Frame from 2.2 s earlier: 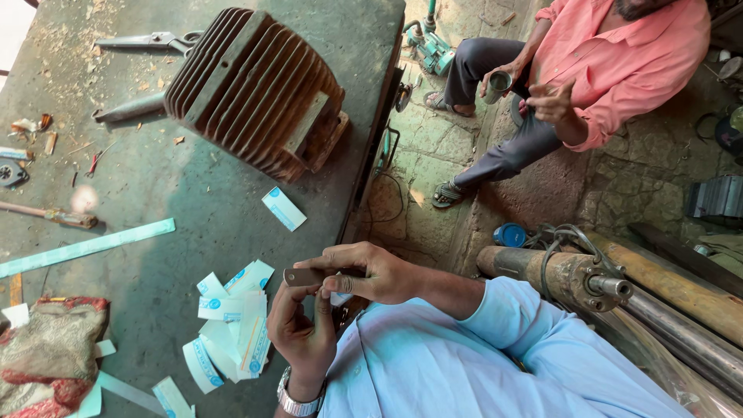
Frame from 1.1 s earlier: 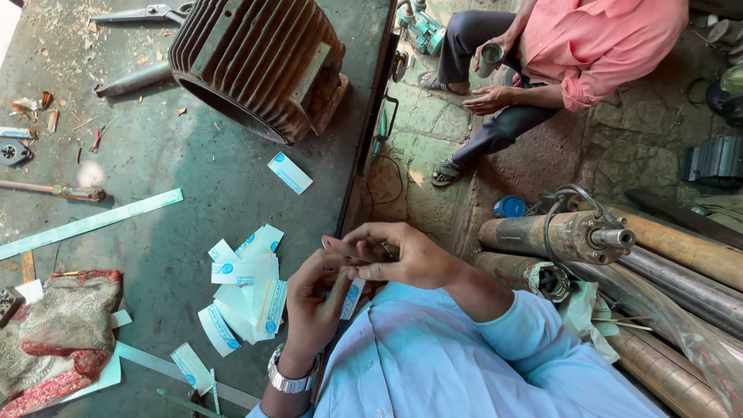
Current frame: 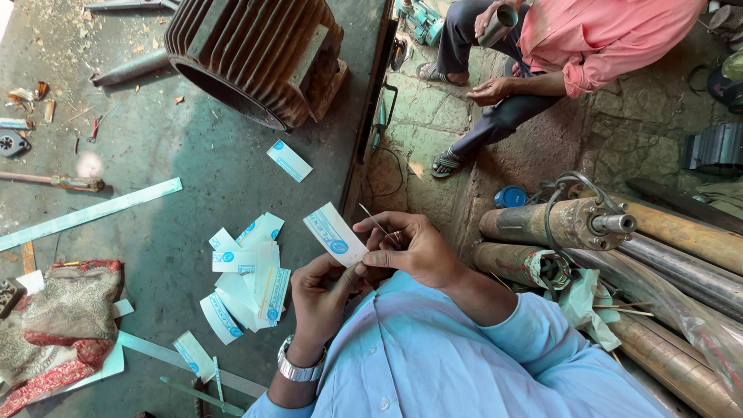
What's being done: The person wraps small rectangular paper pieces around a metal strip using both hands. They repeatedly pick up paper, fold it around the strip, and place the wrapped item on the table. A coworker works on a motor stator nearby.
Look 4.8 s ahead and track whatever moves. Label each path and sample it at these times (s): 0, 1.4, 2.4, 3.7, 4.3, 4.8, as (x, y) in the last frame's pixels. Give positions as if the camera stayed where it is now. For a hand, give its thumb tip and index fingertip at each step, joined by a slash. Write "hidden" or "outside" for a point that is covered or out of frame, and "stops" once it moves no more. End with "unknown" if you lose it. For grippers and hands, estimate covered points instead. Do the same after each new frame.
short steel ruler with a hole: (383, 230) (378, 281) (458, 157) (365, 252) stops
white paper slip with blue logo: (336, 236) (318, 246) (318, 246) (357, 271) (362, 269) (364, 268)
left hand: (362, 269)/(360, 261) (348, 267)/(349, 270) (330, 272)/(341, 291) (362, 266)/(363, 251) (360, 261)/(367, 254) (362, 258)/(367, 250)
right hand: (369, 258)/(361, 229) (356, 262)/(330, 243) (457, 174)/(446, 136) (382, 256)/(368, 226) (378, 258)/(372, 245) (381, 256)/(372, 246)

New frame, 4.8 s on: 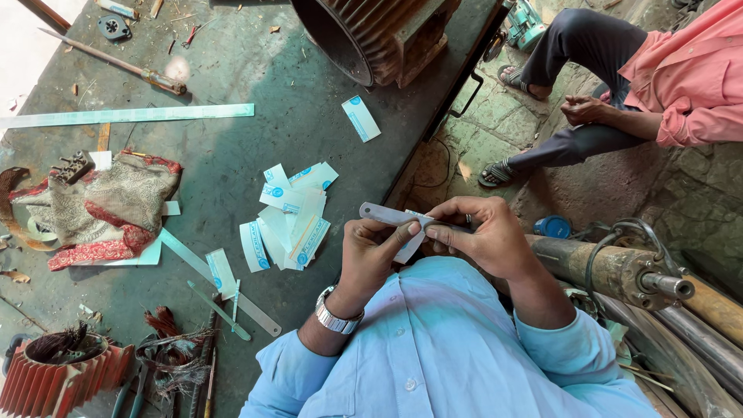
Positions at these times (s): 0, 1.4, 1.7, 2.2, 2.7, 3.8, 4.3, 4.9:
short steel ruler with a hole: (414, 221) (415, 230) (407, 233) (385, 229) (366, 236) (429, 164) (426, 135) (431, 166)
white paper slip with blue logo: (412, 238) (418, 240) (409, 252) (394, 256) (370, 255) (398, 181) (403, 182) (406, 211)
left hand: (415, 227)/(419, 222) (416, 238)/(418, 235) (409, 238)/(408, 238) (390, 232)/(390, 230) (371, 236)/(371, 231) (392, 179)/(394, 173) (398, 178)/(396, 171) (395, 205)/(395, 200)
right hand: (432, 231)/(426, 220) (426, 236)/(415, 222) (420, 236)/(419, 229) (405, 246)/(396, 220) (388, 248)/(376, 206) (405, 173)/(410, 167) (415, 177)/(413, 171) (414, 197)/(417, 195)

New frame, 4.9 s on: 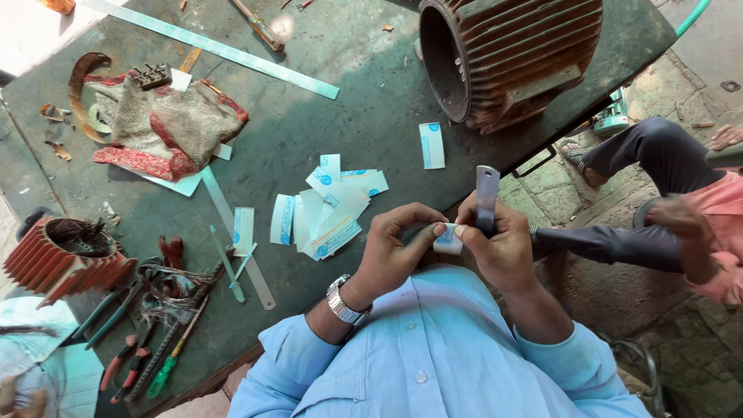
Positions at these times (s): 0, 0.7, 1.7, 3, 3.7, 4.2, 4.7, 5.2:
short steel ruler with a hole: (486, 207) (462, 235) (444, 238) (418, 230) (379, 236) (385, 233) (377, 237) (405, 199)
white paper slip with blue logo: (447, 238) (418, 267) (408, 276) (412, 273) (374, 276) (365, 277) (359, 275) (347, 231)
left hand: (441, 228)/(442, 223) (410, 267)/(416, 256) (404, 260)/(402, 260) (402, 270)/(395, 267) (371, 257)/(362, 250) (371, 263)/(371, 246) (367, 270)/(351, 249) (371, 253)/(375, 241)
right hand: (459, 228)/(462, 227) (432, 263)/(432, 259) (451, 251)/(440, 238) (433, 253)/(419, 235) (381, 259)/(367, 219) (384, 261)/(375, 221) (383, 269)/(366, 217) (383, 239)/(395, 203)

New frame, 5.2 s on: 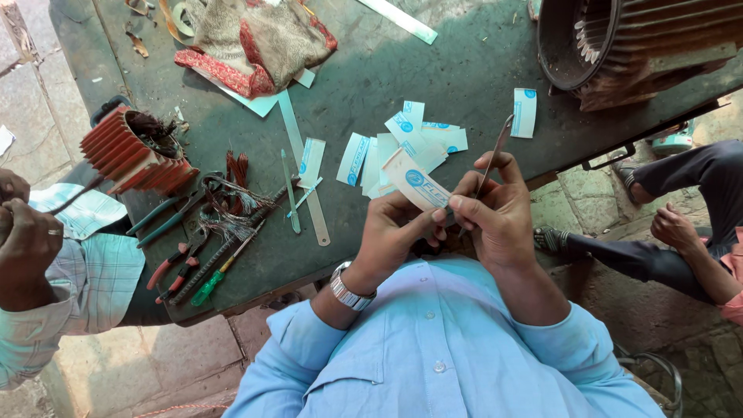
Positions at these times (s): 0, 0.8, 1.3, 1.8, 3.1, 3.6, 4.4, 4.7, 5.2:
short steel ruler with a hole: (492, 163) hidden hidden hidden (456, 210) (477, 191) (426, 209) (423, 210) (488, 196)
white paper slip with blue logo: (417, 185) (427, 193) (428, 212) (437, 204) (438, 188) (454, 231) (429, 252) (427, 240) (402, 228)
left hand: (439, 214)/(442, 203) (445, 219)/(450, 219) (446, 237)/(450, 240) (465, 232)/(467, 230) (437, 211)/(444, 222) (453, 214)/(454, 205) (424, 224)/(422, 221) (420, 221)/(421, 220) (394, 212)/(396, 210)
right hand: (457, 200)/(478, 165) (459, 226)/(443, 188) (457, 240)/(435, 211) (485, 218)/(462, 202) (474, 215)/(465, 191) (475, 213)/(473, 170) (430, 228)/(425, 188) (426, 223)/(418, 199) (474, 221)/(463, 207)

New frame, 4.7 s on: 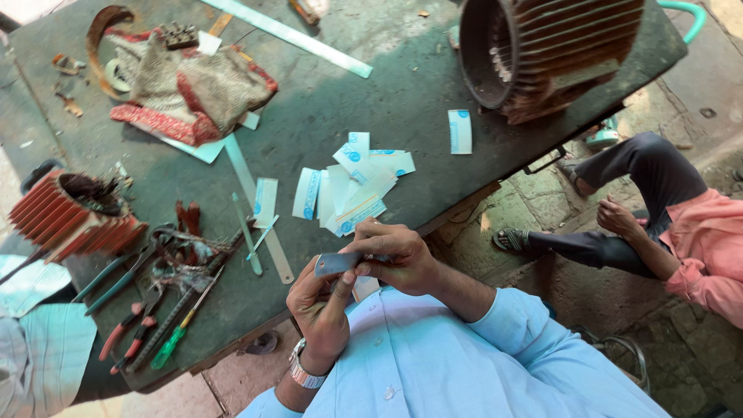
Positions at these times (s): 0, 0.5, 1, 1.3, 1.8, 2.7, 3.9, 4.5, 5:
short steel ruler with a hole: (348, 262) (406, 240) (426, 209) (446, 192) (471, 167) (501, 154) (322, 253) (319, 263) (317, 265)
white paper slip with blue logo: (365, 286) (335, 279) (367, 253) (382, 214) (416, 195) (471, 124) stops
left hand: (351, 272)/(352, 270) (322, 268)/(324, 265) (365, 267)/(366, 257) (379, 249)/(375, 229) (425, 223)/(372, 175) (407, 187)/(389, 160) (327, 269)/(327, 250) (325, 271)/(331, 260) (326, 270)/(329, 262)
right hand: (354, 274)/(342, 253) (396, 267)/(386, 253) (407, 250)/(392, 244) (412, 232)/(411, 216) (447, 208)/(452, 195) (487, 171)/(492, 164) (343, 256)/(339, 246) (339, 265)/(335, 256) (337, 268)/(330, 253)

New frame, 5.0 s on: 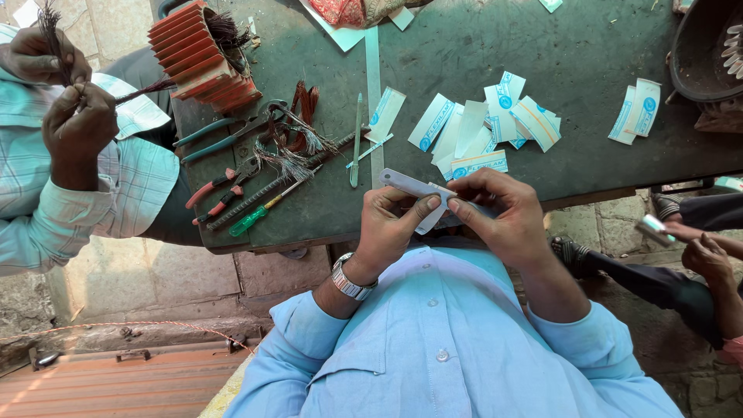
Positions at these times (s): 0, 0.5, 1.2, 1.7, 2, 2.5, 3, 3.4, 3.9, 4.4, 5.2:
short steel ruler with a hole: (432, 192) (426, 193) (427, 190) (430, 192) (426, 191) (428, 186) (500, 188) (486, 218) (471, 222) (487, 203) (529, 218)
white paper slip with blue logo: (435, 209) (436, 207) (435, 207) (439, 210) (437, 217) (431, 209) (440, 217) (447, 220) (447, 224) (452, 232) (464, 238)
left hand: (435, 202)/(438, 195) (434, 201)/(437, 196) (433, 195)/(434, 191) (439, 200)/(439, 196) (437, 198)/(440, 194) (426, 196)/(425, 194) (440, 208)/(439, 194) (444, 209)/(447, 208) (438, 218)/(444, 209) (444, 223)/(447, 216) (461, 228)/(462, 224)
right hand: (451, 203)/(449, 186) (450, 194)/(431, 178) (457, 194)/(449, 175) (449, 195)/(440, 182) (451, 201)/(441, 186) (450, 202)/(452, 165) (461, 216)/(461, 197) (454, 215)/(457, 206) (455, 223)/(460, 214) (459, 228)/(461, 222) (471, 235)/(476, 226)

